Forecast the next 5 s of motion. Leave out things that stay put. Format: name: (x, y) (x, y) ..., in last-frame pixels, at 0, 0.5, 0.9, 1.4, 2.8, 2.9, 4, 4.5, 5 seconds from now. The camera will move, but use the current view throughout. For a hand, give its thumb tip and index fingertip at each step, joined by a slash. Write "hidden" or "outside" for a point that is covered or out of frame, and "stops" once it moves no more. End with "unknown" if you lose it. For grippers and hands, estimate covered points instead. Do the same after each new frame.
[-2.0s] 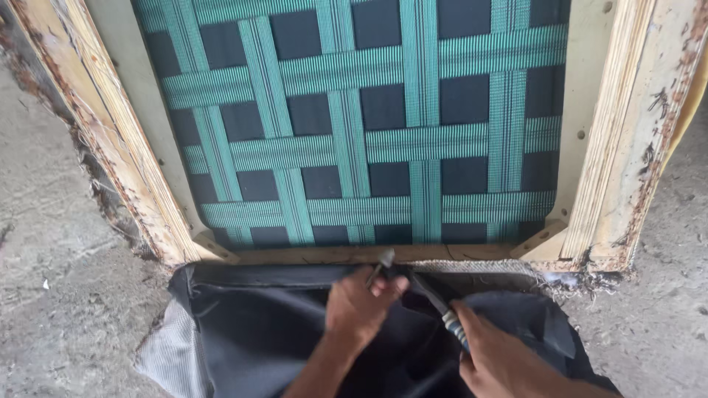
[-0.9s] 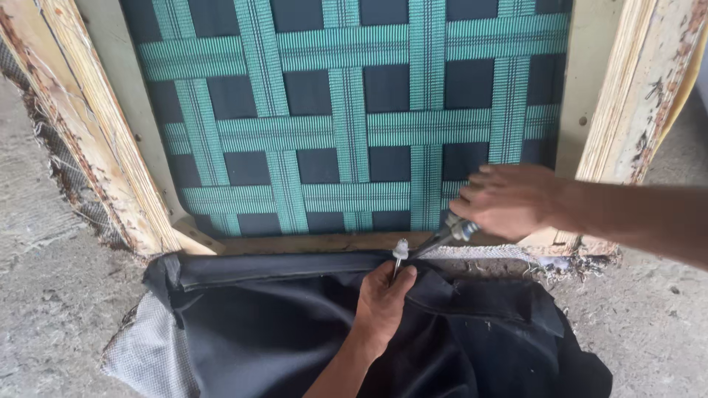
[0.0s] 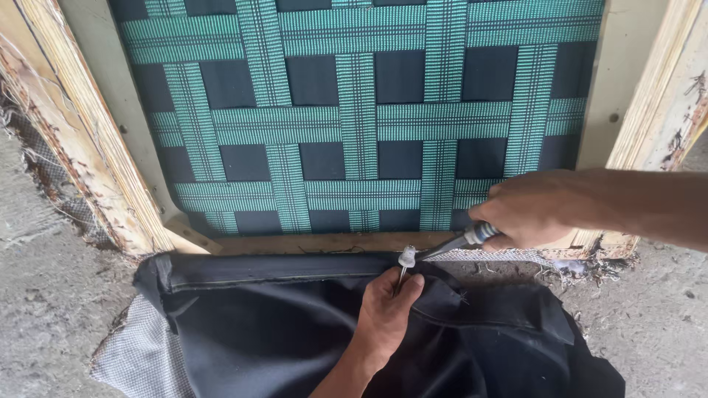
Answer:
blue-handled needle-nose pliers: (475, 234) (476, 235) (491, 241) (470, 218) (455, 349) (453, 352) (514, 143) (395, 201) (384, 109)
screwdriver with white knob: (403, 273) (404, 274) (395, 264) (403, 281) (430, 253) (432, 247) (395, 225) (403, 223) (399, 211)
black upholstery fabric: (371, 332) (371, 335) (376, 340) (375, 334) outside stops
left hand: (423, 275)/(408, 299) (423, 277)/(411, 298) (414, 275)/(403, 293) (420, 287)/(406, 308) (434, 241)/(438, 234) (440, 224)/(441, 220) (399, 213)/(398, 208) (405, 211)/(405, 206) (406, 211)/(407, 206)
right hand: (489, 252)/(503, 241) (471, 226)/(462, 202) (503, 267)/(526, 270) (487, 209)/(485, 195) (455, 377)/(463, 340) (451, 377)/(459, 338) (515, 222)/(524, 120) (426, 194)/(369, 177) (422, 133)/(385, 77)

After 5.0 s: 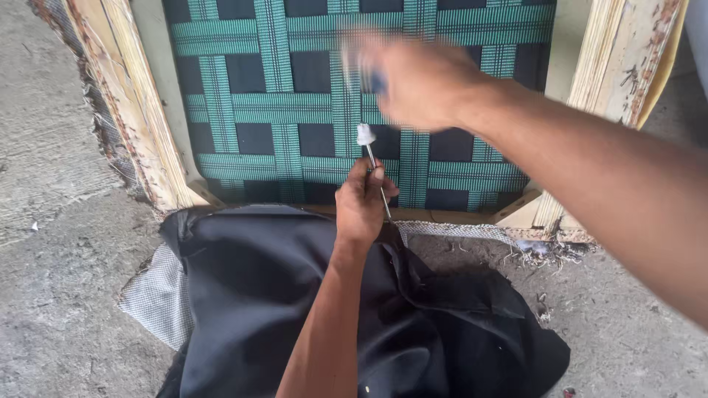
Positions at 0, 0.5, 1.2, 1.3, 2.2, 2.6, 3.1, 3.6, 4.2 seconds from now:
blue-handled needle-nose pliers: (356, 69) (365, 76) (468, 267) (462, 278) (415, 196) (405, 203) (405, 203) (420, 233) (342, 361)
screwdriver with white knob: (376, 170) (371, 175) (358, 245) (364, 253) (370, 237) (365, 234) (353, 223) (347, 239) (317, 176)
black upholstery fabric: (363, 312) (363, 312) (367, 312) (362, 311) (323, 296) (312, 286) (313, 276) (295, 282) (288, 291)
left hand: (382, 169)/(384, 168) (380, 183)/(383, 182) (390, 255)/(362, 263) (415, 254)/(373, 258) (378, 221)/(375, 232) (383, 229)/(384, 239) (363, 230)/(355, 244) (346, 255)/(336, 244) (323, 189)/(329, 191)
right hand: (386, 89)/(358, 43) (407, 116)/(362, 69) (475, 300)/(461, 274) (470, 312)/(454, 286) (414, 218)/(426, 176) (404, 222)/(411, 181) (411, 224)/(415, 182) (410, 256)/(430, 220) (330, 353)/(348, 323)

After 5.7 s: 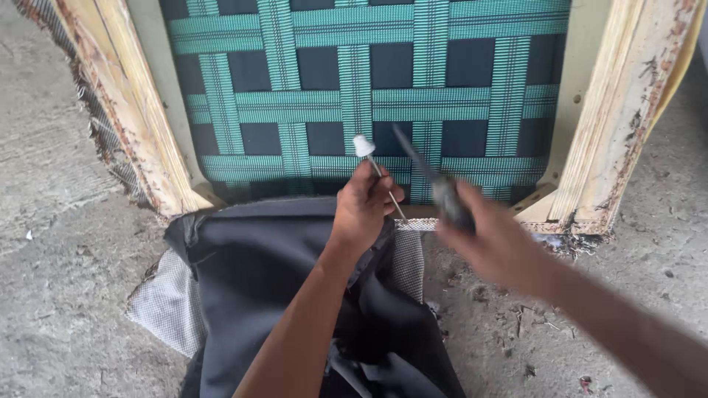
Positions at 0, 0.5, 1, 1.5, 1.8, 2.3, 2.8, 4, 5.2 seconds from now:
blue-handled needle-nose pliers: (442, 190) (340, 54) (344, 21) (359, 57) (365, 64) (398, 103) (340, 108) (460, 261) (440, 279)
screwdriver with white knob: (379, 175) (384, 173) (385, 166) (386, 169) (385, 171) (388, 170) (371, 191) (329, 222) (342, 246)
left hand: (389, 179)/(389, 179) (391, 174)/(394, 173) (394, 172)/(395, 172) (393, 174)/(397, 174) (391, 173)/(395, 173) (396, 177)/(398, 179) (384, 196)/(388, 196) (337, 217)/(351, 242) (378, 250)/(354, 247)
right hand: (432, 224)/(432, 201) (387, 96)/(319, 52) (387, 78)/(336, 29) (413, 87)/(363, 52) (402, 89)/(357, 42) (429, 127)/(393, 77) (394, 115)/(334, 91) (487, 279)/(477, 242) (454, 268)/(416, 280)

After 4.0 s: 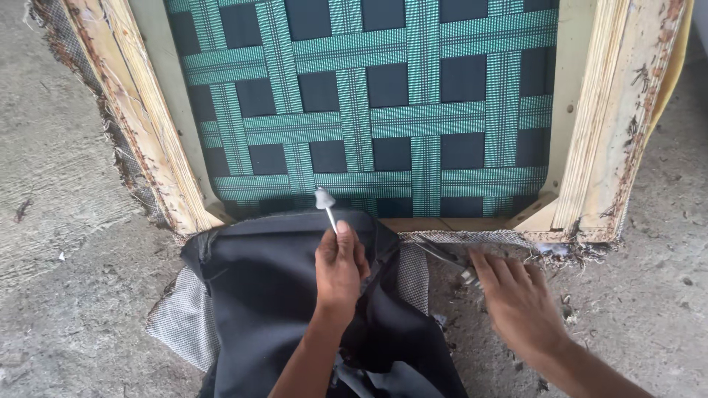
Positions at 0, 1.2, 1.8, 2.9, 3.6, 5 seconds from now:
blue-handled needle-nose pliers: (465, 265) (441, 278) (472, 353) (474, 304) (385, 226) (455, 169)
screwdriver with white knob: (334, 226) (347, 249) (360, 248) hidden outside (273, 269)
black upholstery fabric: (310, 310) (310, 316) (314, 308) (307, 327) (335, 347) (357, 278)
left hand: (341, 220)/(355, 244) (381, 252)/(359, 251) (376, 255)/(361, 267) outside/(350, 388) outside (308, 288)/(271, 254)
right hand: (492, 283)/(480, 246) (454, 268)/(417, 280) (464, 383)/(450, 350) (466, 339)/(459, 314) (401, 247)/(401, 227) (444, 191)/(458, 175)

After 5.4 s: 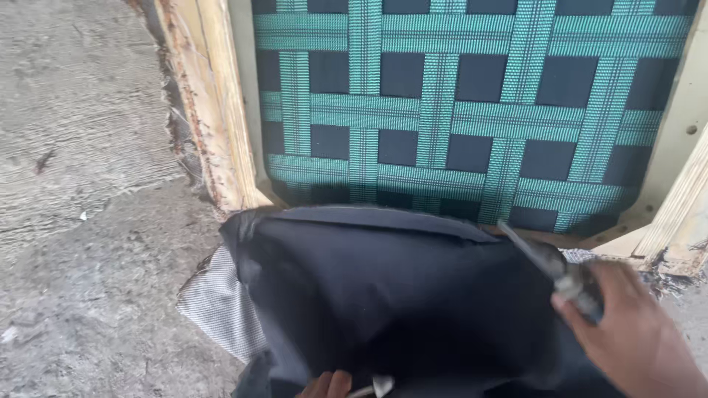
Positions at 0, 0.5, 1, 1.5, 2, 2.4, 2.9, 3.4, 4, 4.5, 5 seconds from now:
blue-handled needle-nose pliers: (572, 283) (462, 245) (573, 160) (495, 130) (631, 45) (604, 116) (493, 207) (506, 103) (551, 201) (557, 182) (570, 186)
screwdriver with white knob: (360, 392) (385, 41) (338, 311) (283, 83) (416, 228) (409, 225) (403, 75) (430, 170) (469, 182) (476, 184) (494, 205)
black upholstery fabric: (404, 307) (403, 234) (409, 206) (396, 139) (432, 143) (425, 150) (429, 134) (420, 159) stops
left hand: (357, 386)/(354, 340) (383, 78)/(383, 54) (384, 336)/(326, 278) (289, 114)/(273, 95) (453, 253)/(405, 171) (419, 230)/(409, 225) (408, 87)/(401, 89) (439, 171)/(439, 165) (479, 184)/(478, 175) (486, 191)/(485, 185) (499, 217)/(497, 203)
right hand: (562, 305)/(585, 274) (443, 280)/(464, 256) (521, 209)/(566, 169) (491, 170)/(514, 143) (600, 71)/(609, 57) (580, 151)/(608, 134) (474, 229)/(486, 222) (490, 136)/(485, 124) (530, 226)/(539, 219) (555, 233)/(564, 187) (567, 227)/(557, 155)

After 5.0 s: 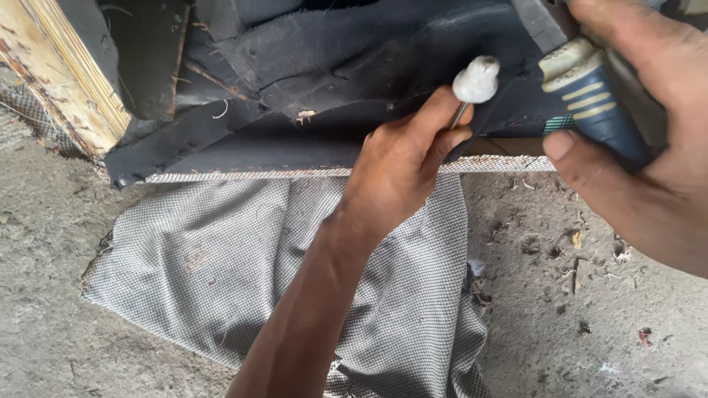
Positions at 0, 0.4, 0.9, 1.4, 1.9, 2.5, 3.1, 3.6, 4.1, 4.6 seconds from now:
blue-handled needle-nose pliers: (573, 69) (523, 109) outside outside (565, 84) (544, 89) (534, 107) (485, 164) (481, 159) (551, 45)
screwdriver with white knob: (459, 113) (460, 121) (451, 102) (426, 74) (429, 71) (435, 87) (452, 110) (435, 120) (458, 109) (466, 96)
left hand: (466, 128)/(464, 109) (458, 134)/(462, 118) (459, 126)/(454, 112) (436, 94)/(434, 89) (447, 92)/(443, 96) (452, 108)/(447, 109) (454, 127)/(456, 112) (444, 129)/(439, 118) (460, 126)/(458, 104) (462, 116)/(457, 99)
right hand: (560, 133)/(561, 17) (566, 132)/(551, 35) (545, 78)/outside (567, 54)/outside (545, 142)/(575, 42) (529, 146)/(552, 44) (523, 164)/(546, 76) (474, 212)/(480, 163) (473, 198)/(479, 155) (583, 105)/(600, 2)

